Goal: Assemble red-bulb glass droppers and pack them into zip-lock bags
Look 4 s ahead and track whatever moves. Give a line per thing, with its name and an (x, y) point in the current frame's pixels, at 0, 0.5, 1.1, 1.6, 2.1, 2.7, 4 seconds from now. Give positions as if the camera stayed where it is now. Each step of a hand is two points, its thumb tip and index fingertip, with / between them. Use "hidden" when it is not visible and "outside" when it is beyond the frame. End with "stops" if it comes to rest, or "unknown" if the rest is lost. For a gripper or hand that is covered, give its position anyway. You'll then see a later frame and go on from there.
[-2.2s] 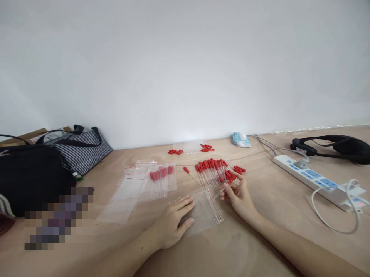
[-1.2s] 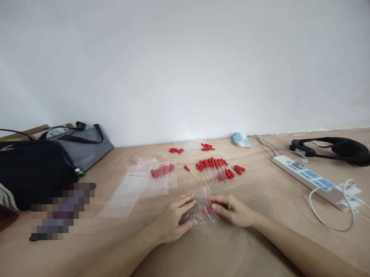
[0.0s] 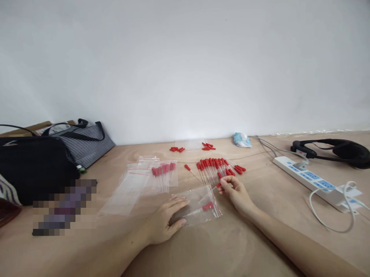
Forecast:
red-bulb glass dropper: (213, 190) (198, 208) (198, 208) (198, 208) (198, 208) (198, 208) hidden
red-bulb glass dropper: hidden hidden (225, 167) (223, 185) (198, 205) (199, 205) hidden
red-bulb glass dropper: hidden hidden hidden hidden (230, 166) (230, 167) (218, 190)
right hand: (221, 180)/(223, 182) (217, 186)/(217, 190) (224, 154)/(226, 162) (232, 173)/(230, 171) (209, 202)/(211, 208) (232, 170)/(234, 176) (228, 183)/(226, 184)

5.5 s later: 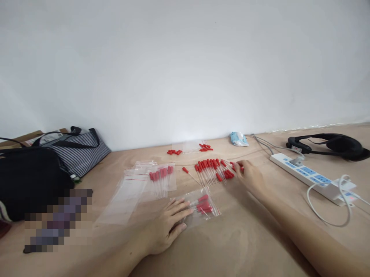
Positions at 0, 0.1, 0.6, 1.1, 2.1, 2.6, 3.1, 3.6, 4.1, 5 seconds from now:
red-bulb glass dropper: (234, 164) (230, 160) (232, 186) (224, 188) (195, 202) (193, 202) hidden hidden hidden hidden
left hand: (184, 225)/(195, 212) (184, 225)/(195, 213) (183, 225)/(195, 213) (183, 225)/(195, 213) (182, 224)/(196, 213) (182, 222)/(193, 204) (182, 223)/(194, 206) (182, 222)/(194, 205) (180, 221)/(193, 206) (200, 204)/(200, 185)
right hand: (235, 165)/(234, 168) (240, 163)/(238, 164) (240, 178)/(238, 181) (233, 179)/(232, 182) (205, 202)/(206, 203) (203, 197)/(203, 198) (202, 202)/(203, 202) (206, 201)/(207, 202) (205, 197)/(206, 201) (205, 202)/(202, 186)

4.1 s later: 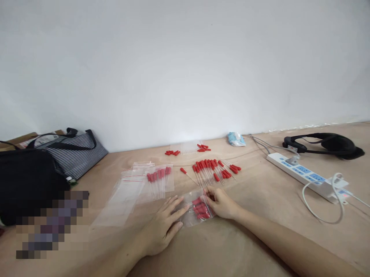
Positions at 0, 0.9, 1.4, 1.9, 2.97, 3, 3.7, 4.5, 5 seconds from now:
clear zip-lock bag: (190, 209) (189, 212) (160, 186) stops
clear zip-lock bag: (117, 202) (117, 202) (117, 202) (121, 199) (193, 206) (192, 206) (195, 208) (198, 213) (197, 212)
red-bulb glass dropper: (187, 175) (187, 175) (187, 175) (188, 175) (230, 187) (230, 187) (209, 204) (206, 211) (203, 216)
left hand: (178, 222)/(191, 206) (197, 205)/(197, 186) (162, 171)/(154, 168) (128, 198)/(112, 195) (196, 209)/(201, 199) (196, 209)/(201, 199) (201, 218)/(202, 199) (188, 234)/(193, 210) (187, 231)/(192, 211)
right hand: (202, 198)/(203, 201) (202, 203)/(200, 187) (210, 190)/(209, 183) (197, 184)/(194, 184) (233, 180)/(235, 174) (232, 180)/(234, 174) (211, 206)/(211, 203) (211, 207)/(211, 209) (214, 166)/(216, 167)

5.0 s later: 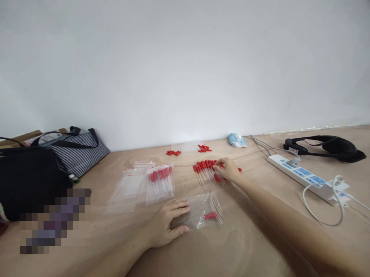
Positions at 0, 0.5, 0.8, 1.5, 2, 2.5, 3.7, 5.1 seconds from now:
red-bulb glass dropper: (219, 171) (223, 166) (228, 186) (214, 197) (203, 207) (201, 207) hidden hidden
red-bulb glass dropper: hidden hidden hidden hidden hidden (215, 168) (217, 195) (200, 207)
right hand: (215, 167)/(216, 167) (226, 153)/(225, 153) (235, 173)/(234, 172) (220, 192)/(222, 192) (212, 196)/(222, 209) (211, 166)/(212, 164) (221, 187)/(221, 187) (225, 160)/(222, 163)

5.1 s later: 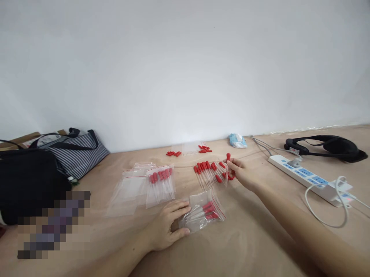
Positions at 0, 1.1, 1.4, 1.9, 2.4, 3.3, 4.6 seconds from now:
red-bulb glass dropper: (227, 168) (201, 206) (201, 206) hidden hidden hidden hidden
red-bulb glass dropper: hidden hidden hidden (215, 170) (227, 177) (204, 204) hidden
left hand: (189, 233)/(193, 210) (188, 232)/(192, 207) (189, 232)/(193, 208) (189, 233)/(193, 209) (187, 232)/(197, 215) (188, 231)/(195, 206) (183, 212)/(184, 218)
right hand: (226, 161)/(222, 164) (211, 199)/(215, 207) (219, 172)/(220, 172) (212, 166)/(212, 166) (232, 164)/(230, 165) (212, 201)/(213, 197) (212, 203)/(209, 198)

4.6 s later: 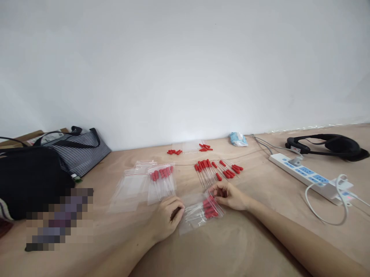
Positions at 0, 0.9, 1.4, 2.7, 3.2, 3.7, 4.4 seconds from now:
clear zip-lock bag: (201, 212) (200, 211) (200, 211) (187, 224) (174, 180) stops
clear zip-lock bag: (127, 192) (127, 192) (127, 192) (127, 192) (127, 192) (130, 187) (196, 206)
left hand: (184, 209)/(185, 214) (189, 218)/(192, 203) (188, 217)/(191, 203) (203, 207)/(198, 197) (170, 165)/(165, 157) (130, 190)/(126, 189) (195, 218)/(202, 204)
right hand: (213, 200)/(209, 195) (216, 204)/(213, 208) (216, 202)/(217, 202) (207, 190)/(210, 193) (212, 190)/(212, 190) (211, 192)/(212, 195) (219, 174)/(221, 178)

